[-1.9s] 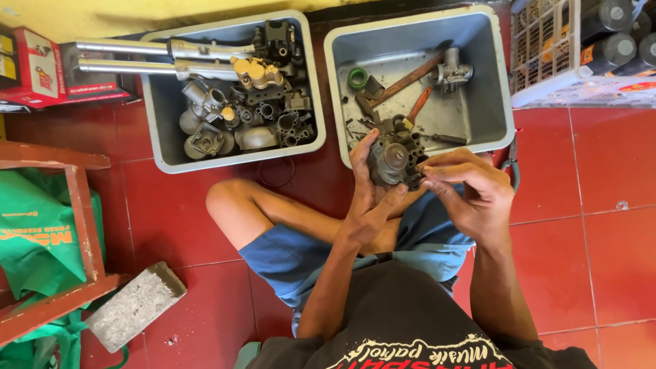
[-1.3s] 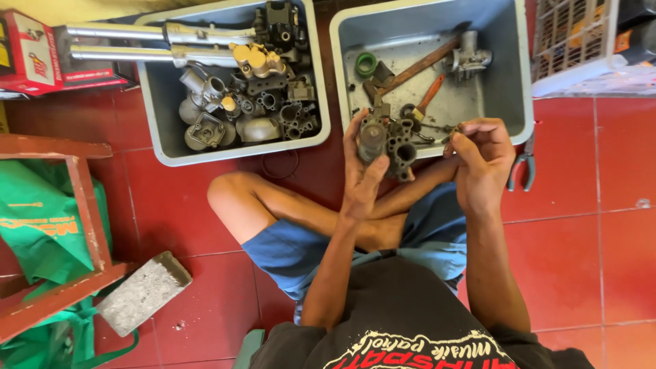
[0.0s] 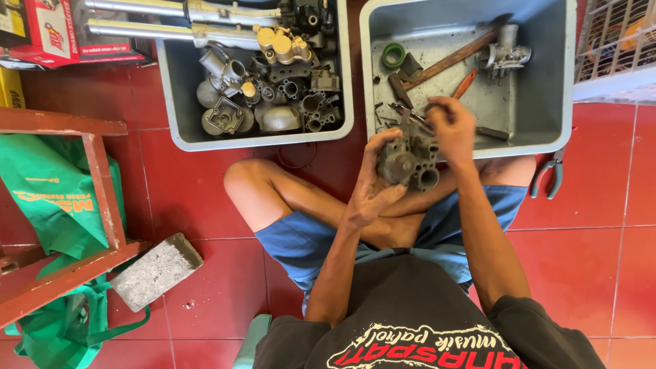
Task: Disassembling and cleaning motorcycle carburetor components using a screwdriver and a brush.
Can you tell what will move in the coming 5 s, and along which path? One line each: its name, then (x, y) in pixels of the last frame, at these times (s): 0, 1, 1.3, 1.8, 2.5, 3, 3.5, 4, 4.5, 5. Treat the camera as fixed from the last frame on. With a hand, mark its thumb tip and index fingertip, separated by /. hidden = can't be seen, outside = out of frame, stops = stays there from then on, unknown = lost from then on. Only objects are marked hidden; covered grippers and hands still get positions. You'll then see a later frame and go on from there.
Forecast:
dark carburetor body: (416, 164) (421, 178) (417, 175) (412, 179) (417, 164) (413, 102) (407, 106) (395, 132) (399, 141) (399, 141)
dark round carburetor cover: (399, 165) (477, 197) (471, 199) (434, 181) (396, 163) (385, 129) (378, 108) (373, 94) (377, 98) (384, 104)
silver carburetor part with brass cap: (249, 92) (249, 92) (249, 92) (249, 92) (249, 92) (249, 92) (249, 92) (249, 92) (241, 97) (222, 115)
small dark hand tool: hidden (517, 160) (505, 162) (436, 168) (445, 166) hidden hidden hidden hidden hidden
left hand: (411, 191)/(401, 136) (445, 204)/(423, 173) (444, 204)/(414, 164) (440, 214)/(407, 158) (411, 185)/(387, 135) (418, 126)/(381, 92) (406, 136)/(384, 101) (394, 131)/(373, 104) (246, 100)/(218, 93) (236, 112)/(210, 103)
right hand: (433, 108)/(430, 104) (542, 179)/(513, 160) (531, 180)/(508, 161) (461, 174)/(440, 162) (461, 166)/(459, 164) (421, 86)/(416, 90) (412, 90)/(408, 96) (364, 95)/(377, 101) (372, 109)/(377, 108) (409, 90)/(410, 100)

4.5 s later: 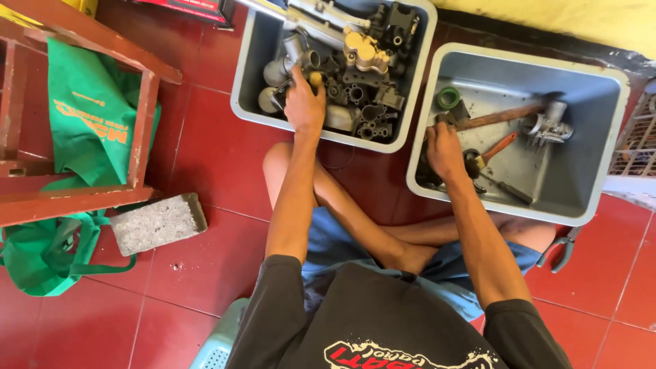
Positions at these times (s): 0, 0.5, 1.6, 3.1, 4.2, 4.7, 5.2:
dark carburetor body: (428, 172) (428, 172) (428, 172) (428, 172) (428, 172) (444, 181) (484, 167)
silver carburetor part with brass cap: (316, 80) (299, 89) (410, 184) (462, 175) (487, 176) (501, 189) (509, 185)
left hand: (319, 84)/(297, 69) (312, 90)/(294, 74) (423, 176)/(428, 171) (469, 193)/(445, 147) (483, 147)/(492, 138) (427, 177)/(458, 170) (484, 194)/(512, 153)
right hand: (429, 131)/(434, 132) (471, 125)/(467, 134) (478, 142)/(475, 151) (461, 174)/(470, 176) (510, 178)/(495, 202) (526, 191)/(499, 210) (542, 191)/(514, 214)

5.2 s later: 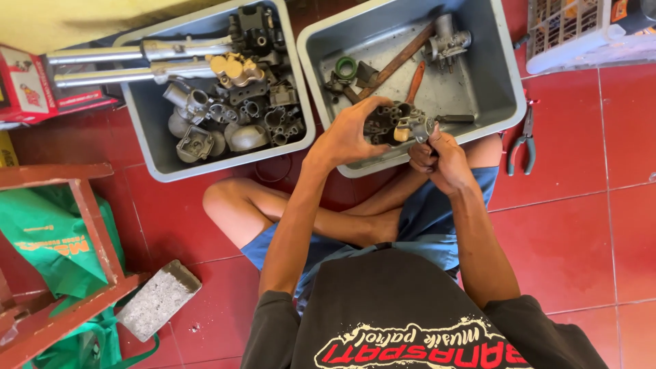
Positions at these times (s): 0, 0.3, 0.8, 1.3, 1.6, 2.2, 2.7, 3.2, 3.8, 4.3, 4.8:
dark carburetor body: (386, 122) (379, 143) (373, 142) (373, 156) (372, 190) (371, 127) (365, 136) (362, 138) (367, 139) (367, 171) (374, 166)
silver carburetor part with brass cap: (413, 128) (400, 162) (398, 153) (395, 164) (393, 185) (400, 137) (388, 143) (376, 146) (364, 148) (358, 195) (366, 189)
left hand: (389, 150)/(391, 102) (384, 174)/(389, 121) (385, 170)/(375, 124) (383, 185)/(381, 135) (387, 207)/(381, 162) (306, 127)/(340, 103) (318, 108)/(350, 96) (319, 112)/(350, 103) (296, 124)/(350, 106) (325, 154)/(358, 117) (335, 148)/(362, 122)
right hand: (439, 120)/(429, 152) (407, 149)/(429, 177) (397, 162)/(407, 144) (394, 171)/(397, 161) (397, 194)/(390, 175) (386, 149)/(402, 126) (376, 156)/(382, 134) (375, 159)/(382, 143) (423, 161)/(402, 127) (428, 191)/(443, 183) (392, 193)/(400, 187)

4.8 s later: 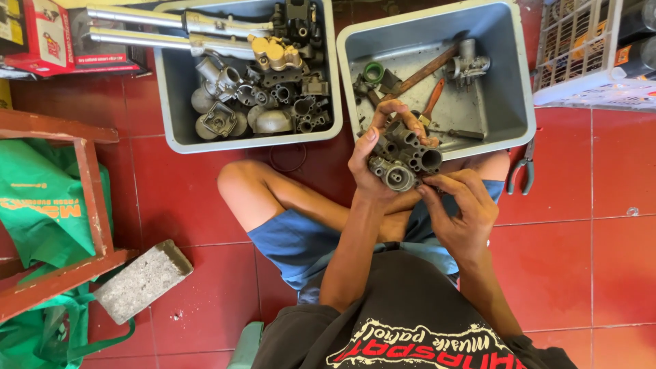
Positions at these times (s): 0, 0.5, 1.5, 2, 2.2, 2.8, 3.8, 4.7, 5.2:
dark carburetor body: (407, 153) (410, 164) (410, 152) (408, 151) (410, 151) (412, 147) (390, 137) (384, 129) (379, 135)
silver carburetor part with brass cap: (395, 175) (396, 190) (403, 178) (406, 177) (406, 177) (408, 161) (388, 114) (390, 110) (380, 117)
left hand: (371, 131)/(400, 110) (370, 148)/(408, 121) (378, 137)/(400, 118) (390, 140)/(402, 121) (389, 139)/(403, 122) (387, 117)/(406, 116) (396, 115)/(380, 109) (374, 110)/(395, 109) (362, 119)/(384, 112)
right hand: (418, 184)/(427, 177) (425, 200)/(433, 195) (435, 184)/(434, 185) (437, 180)/(437, 177) (432, 191)/(431, 179) (437, 175)/(448, 157) (454, 114)/(428, 136) (400, 119)/(406, 111) (400, 117)/(406, 133)

